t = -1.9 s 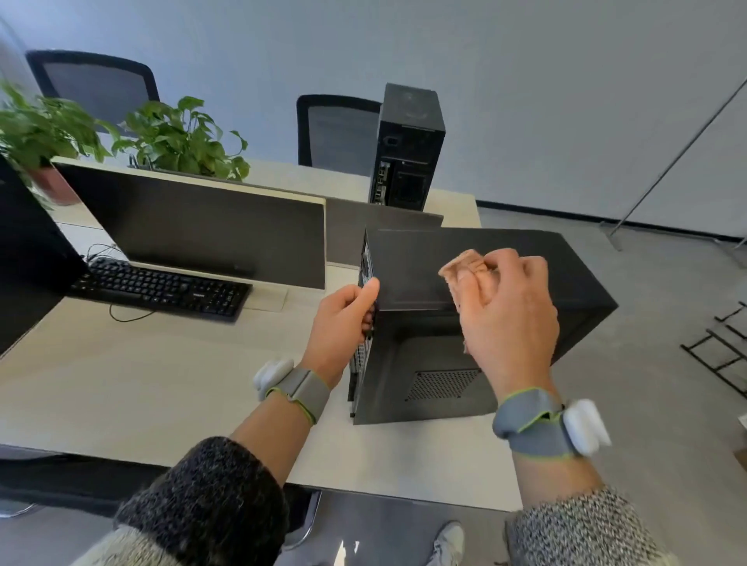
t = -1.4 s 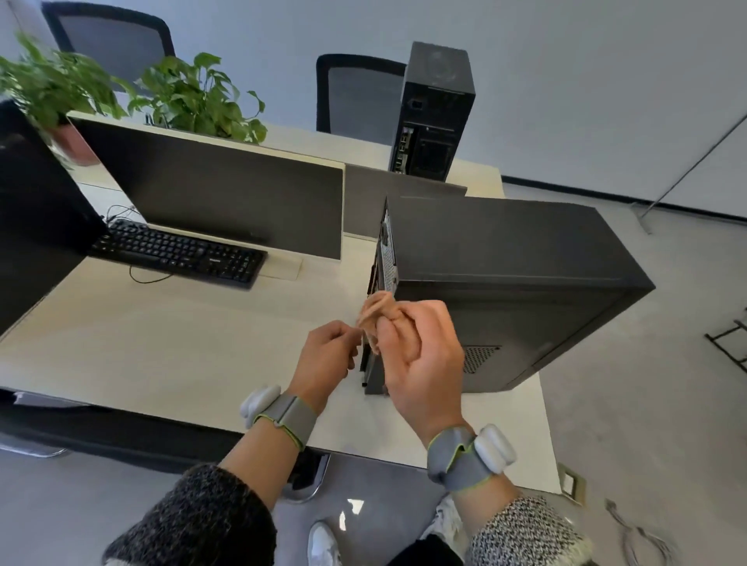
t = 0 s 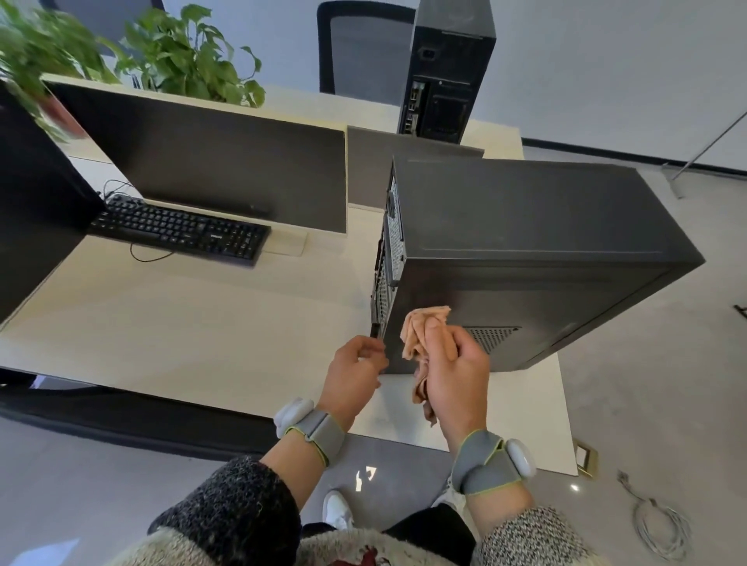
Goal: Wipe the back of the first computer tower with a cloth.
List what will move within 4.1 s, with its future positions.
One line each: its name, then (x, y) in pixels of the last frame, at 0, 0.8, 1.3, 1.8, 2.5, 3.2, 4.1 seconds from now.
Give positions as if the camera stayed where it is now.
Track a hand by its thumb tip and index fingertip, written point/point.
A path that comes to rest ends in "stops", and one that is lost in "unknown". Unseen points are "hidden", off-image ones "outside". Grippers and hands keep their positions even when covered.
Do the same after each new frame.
peach cleaning cloth: (420, 338) (461, 341) (475, 347) (492, 366) (539, 349) (562, 338) (566, 342)
left hand: (381, 360)/(386, 349) (396, 364)/(380, 329) (406, 358)/(392, 320) (432, 352)/(391, 318) (482, 385)/(469, 363) (512, 377)/(516, 358) (511, 381)/(514, 362)
right hand: (430, 324)/(424, 350) (474, 328)/(464, 358) (486, 335)/(475, 363) (498, 346)/(497, 379) (547, 330)/(543, 369) (578, 319)/(562, 354) (577, 327)/(571, 359)

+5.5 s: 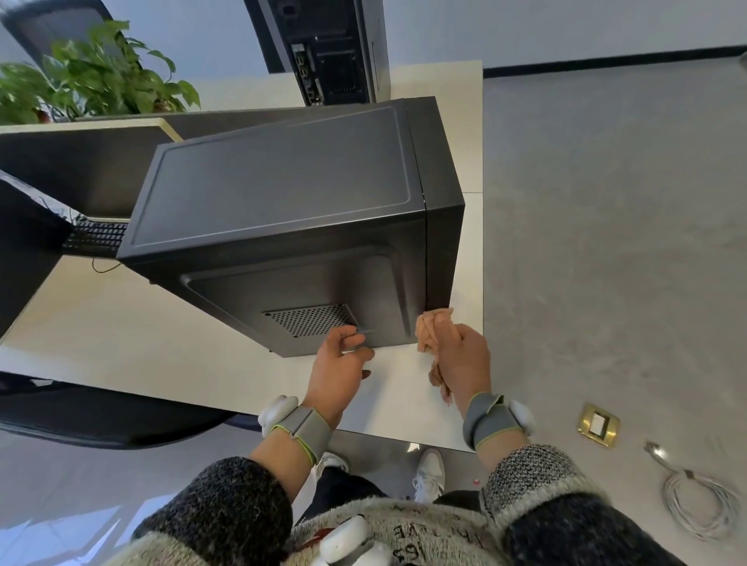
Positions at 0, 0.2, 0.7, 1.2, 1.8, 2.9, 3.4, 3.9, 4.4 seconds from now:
peach cleaning cloth: (431, 334) (429, 320) (424, 329) (415, 345) (408, 325) (393, 337) (393, 345) (368, 326) (360, 315)
left hand: (366, 352)/(358, 330) (364, 352)/(357, 330) (357, 353)/(349, 331) (353, 356)/(344, 333) (343, 360)/(336, 338) (329, 351)/(293, 327) (321, 354)/(286, 330) (276, 331)/(232, 323) (273, 337)/(230, 318)
right hand: (444, 316)/(438, 347) (447, 305)/(438, 335) (438, 314)/(429, 342) (423, 326)/(418, 358) (420, 304)/(418, 344) (402, 310)/(387, 347) (399, 318)/(392, 356) (380, 305)/(379, 340) (374, 299)/(372, 327)

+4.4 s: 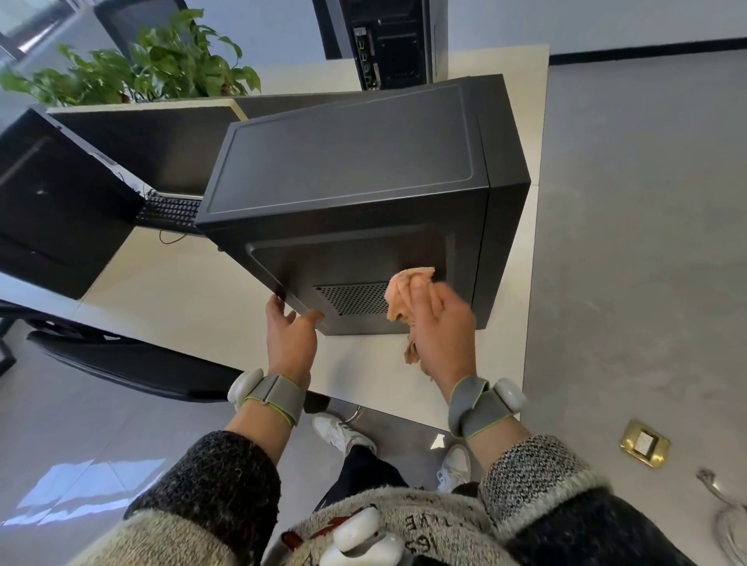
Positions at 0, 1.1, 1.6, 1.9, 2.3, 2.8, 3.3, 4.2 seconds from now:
peach cleaning cloth: (405, 296) (376, 325) (349, 320) (341, 332) (322, 337) (290, 334) (294, 328) (322, 327)
left hand: (319, 312)/(281, 290) (295, 322)/(286, 300) (294, 320)/(298, 299) (290, 320)/(297, 303) (281, 325)/(294, 303) (263, 347)/(286, 313) (273, 330)/(282, 303) (300, 336)/(307, 320)
right hand: (421, 282)/(416, 310) (384, 310)/(374, 337) (360, 304)/(352, 326) (352, 312)/(342, 331) (331, 318)/(321, 337) (292, 314)/(285, 340) (302, 312)/(294, 334) (329, 317)/(325, 334)

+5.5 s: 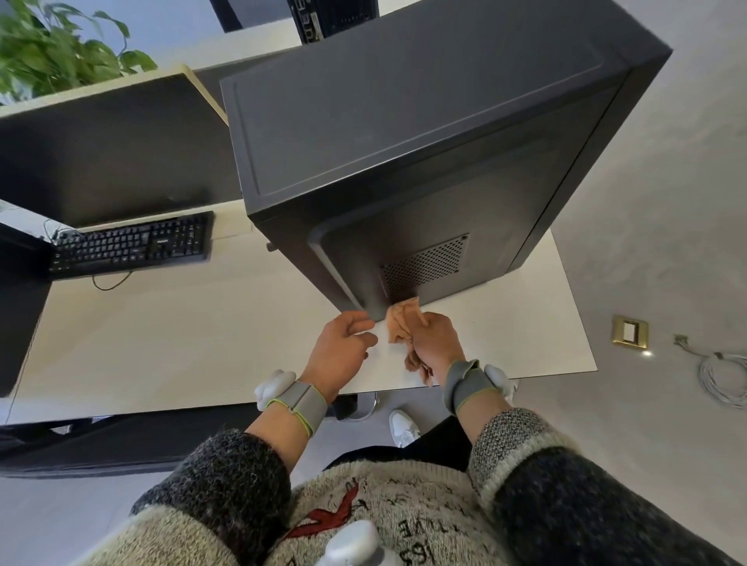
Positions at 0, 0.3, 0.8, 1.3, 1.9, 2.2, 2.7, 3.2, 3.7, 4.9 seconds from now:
peach cleaning cloth: (402, 323) (403, 310) (410, 320) (403, 312) (413, 303) (423, 299) (424, 309) (427, 311) (432, 298) (421, 324)
left hand: (369, 337)/(368, 316) (371, 339)/(368, 318) (380, 335)/(378, 311) (377, 336)/(374, 310) (375, 338)/(371, 314) (378, 342)/(377, 319) (385, 340)/(385, 315) (391, 334)/(393, 307) (387, 333)/(390, 308) (419, 305)/(420, 328)
right hand: (411, 311)/(410, 336) (414, 300)/(408, 322) (417, 308)/(415, 331) (416, 304)/(415, 326) (424, 295)/(422, 318) (434, 292)/(433, 317) (435, 302)/(432, 311) (439, 305)/(432, 314) (443, 293)/(442, 309) (415, 330)/(422, 307)

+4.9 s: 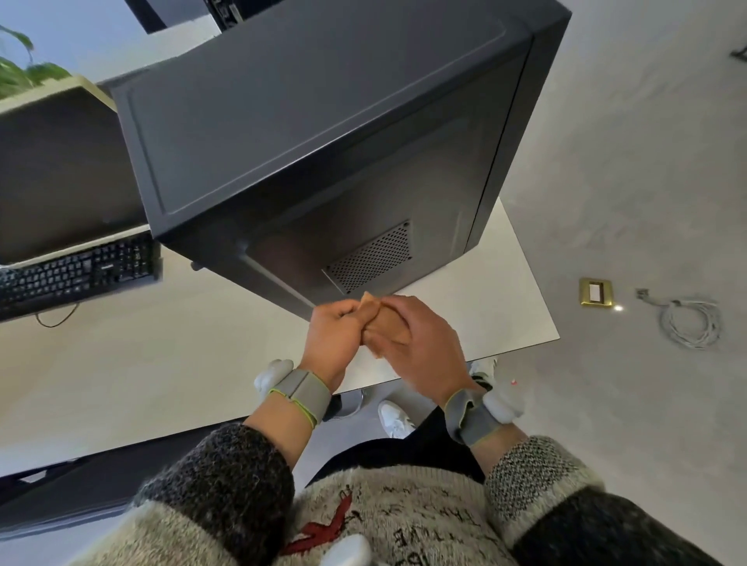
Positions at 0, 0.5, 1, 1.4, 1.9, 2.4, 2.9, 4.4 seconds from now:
peach cleaning cloth: (379, 320) (404, 284) (403, 273) (410, 269) (422, 266) (444, 268) (454, 256) (459, 256)
left hand: (376, 300)/(380, 323) (368, 313)/(374, 308) (370, 321)/(378, 313) (374, 315)/(379, 304) (404, 308)/(406, 300) (423, 307)/(429, 299) (427, 297)/(431, 292) (430, 295)/(432, 291)
right hand: (373, 327)/(378, 302) (418, 271)/(413, 280) (416, 261)/(417, 270) (419, 256)/(420, 263) (427, 253)/(431, 265) (443, 260)/(436, 274) (460, 235)/(453, 254) (464, 244)/(461, 262)

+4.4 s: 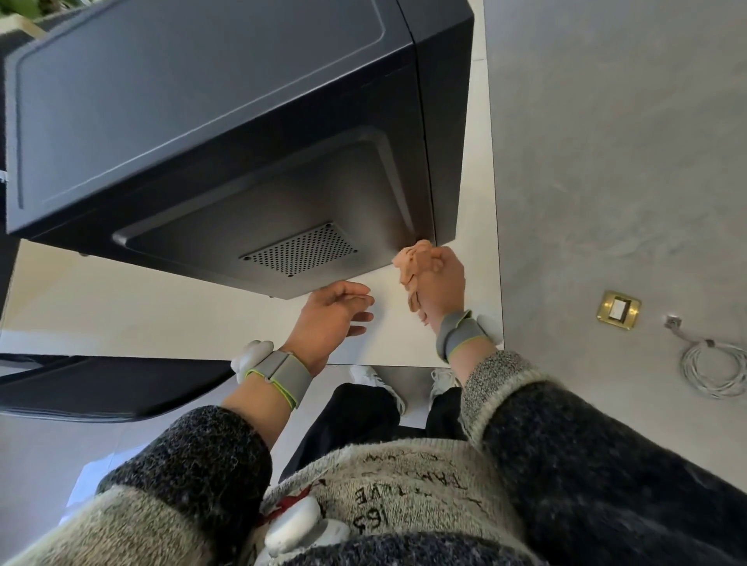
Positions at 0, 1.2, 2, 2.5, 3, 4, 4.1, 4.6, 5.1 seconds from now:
peach cleaning cloth: (414, 263) (391, 268) (298, 307) (397, 259) (296, 300) (431, 281) (399, 284) (302, 386) (434, 266)
left hand: (363, 301)/(369, 296) (309, 334)/(314, 323) (225, 332)/(232, 319) (246, 315)/(254, 303) (238, 318)/(242, 302) (259, 339)/(265, 327) (243, 342)/(250, 330) (216, 339)/(226, 325) (271, 313)/(270, 282)
right hand: (424, 251)/(414, 270) (396, 260)/(393, 268) (295, 305)/(306, 297) (424, 246)/(393, 253) (312, 295)/(295, 292) (427, 305)/(445, 285) (390, 321)/(408, 289) (307, 383)/(300, 388) (444, 249)/(448, 248)

